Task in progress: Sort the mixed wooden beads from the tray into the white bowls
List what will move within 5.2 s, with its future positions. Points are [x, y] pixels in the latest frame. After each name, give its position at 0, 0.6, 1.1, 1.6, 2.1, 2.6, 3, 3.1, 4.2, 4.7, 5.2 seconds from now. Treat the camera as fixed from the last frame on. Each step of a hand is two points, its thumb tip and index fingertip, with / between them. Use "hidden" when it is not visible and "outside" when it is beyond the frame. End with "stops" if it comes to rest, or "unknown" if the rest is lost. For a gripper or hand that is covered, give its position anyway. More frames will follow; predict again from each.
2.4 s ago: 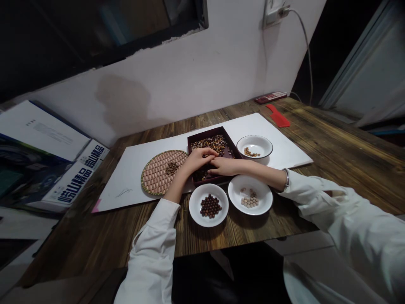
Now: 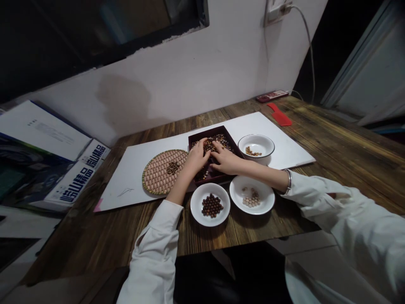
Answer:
left hand: [209, 151]/[209, 139] [210, 154]/[210, 146] [210, 154]/[212, 148] [210, 154]/[212, 148] [211, 154]/[213, 149] [210, 154]/[212, 150] [210, 154]/[212, 150] [210, 154]/[212, 150] [211, 155]/[212, 156] [209, 158]/[212, 158] [208, 159]/[211, 158]
right hand: [211, 166]/[210, 153] [213, 161]/[212, 150] [213, 159]/[212, 148] [213, 154]/[212, 144] [213, 154]/[213, 147] [213, 155]/[212, 148] [213, 157]/[212, 148] [213, 157]/[211, 148] [212, 165]/[210, 156] [213, 164]/[210, 161] [218, 163]/[211, 166]

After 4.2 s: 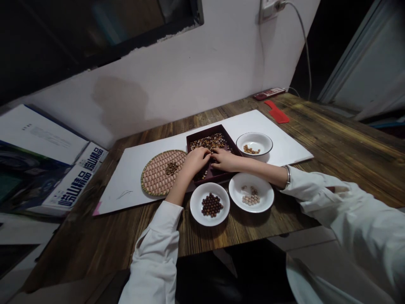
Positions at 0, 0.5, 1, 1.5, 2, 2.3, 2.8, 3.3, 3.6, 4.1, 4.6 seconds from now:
left hand: [210, 154]/[210, 156] [208, 157]/[210, 157] [206, 159]/[209, 157] [206, 158]/[208, 158] [206, 160]/[209, 157] [209, 161]/[211, 156] [214, 163]/[211, 159] [210, 160]/[211, 159] [209, 159]/[210, 160] [211, 156]/[211, 158] [210, 152]/[209, 154]
right hand: [211, 165]/[209, 156] [212, 164]/[209, 160] [217, 162]/[210, 165] [215, 163]/[207, 160] [213, 163]/[205, 157] [210, 163]/[204, 157] [209, 164]/[210, 164] [210, 161]/[208, 160] [210, 161]/[207, 161] [209, 162]/[205, 161] [208, 166]/[201, 156]

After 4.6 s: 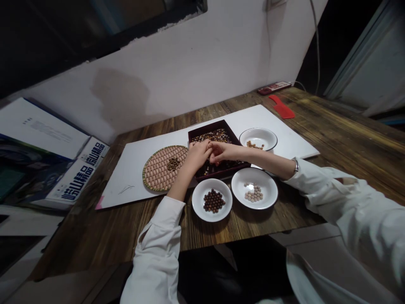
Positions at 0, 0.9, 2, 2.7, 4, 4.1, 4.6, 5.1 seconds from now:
right hand: [210, 162]/[203, 152] [211, 166]/[201, 153] [213, 172]/[197, 156] [214, 175]/[196, 156] stops

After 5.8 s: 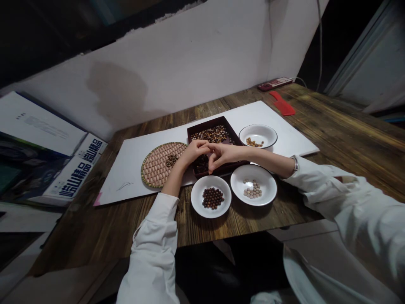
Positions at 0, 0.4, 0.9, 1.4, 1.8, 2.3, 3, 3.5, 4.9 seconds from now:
left hand: [210, 150]/[207, 152] [210, 150]/[207, 152] [211, 150]/[205, 152] [209, 151]/[206, 152] [208, 151]/[208, 151] [208, 150]/[215, 146] stops
right hand: [210, 170]/[196, 153] [209, 169]/[196, 151] [208, 168]/[197, 151] [209, 168]/[197, 151] [210, 169]/[199, 147] [210, 167]/[202, 153] [209, 162]/[206, 154] stops

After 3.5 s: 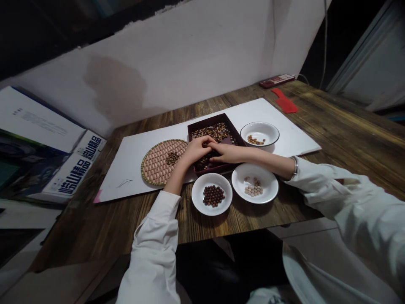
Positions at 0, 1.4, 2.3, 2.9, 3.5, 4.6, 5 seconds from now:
right hand: [210, 160]/[206, 152] [210, 158]/[205, 151] [215, 157]/[207, 150] [217, 156]/[210, 151] [216, 156]/[212, 147] [220, 151]/[210, 150] [218, 152]/[210, 151]

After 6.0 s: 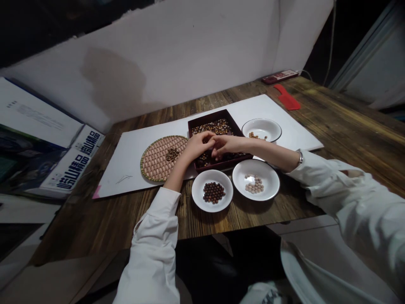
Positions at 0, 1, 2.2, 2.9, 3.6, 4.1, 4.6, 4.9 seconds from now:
dark brown wooden bead: hidden [216, 152] [213, 149] [214, 184] hidden hidden hidden hidden
right hand: [213, 155]/[209, 149] [211, 152]/[210, 148] [211, 151]/[208, 150] [228, 155]/[212, 155] [240, 162]/[221, 163] [244, 168]/[225, 174] [246, 172]/[228, 176] [245, 171]/[226, 175]

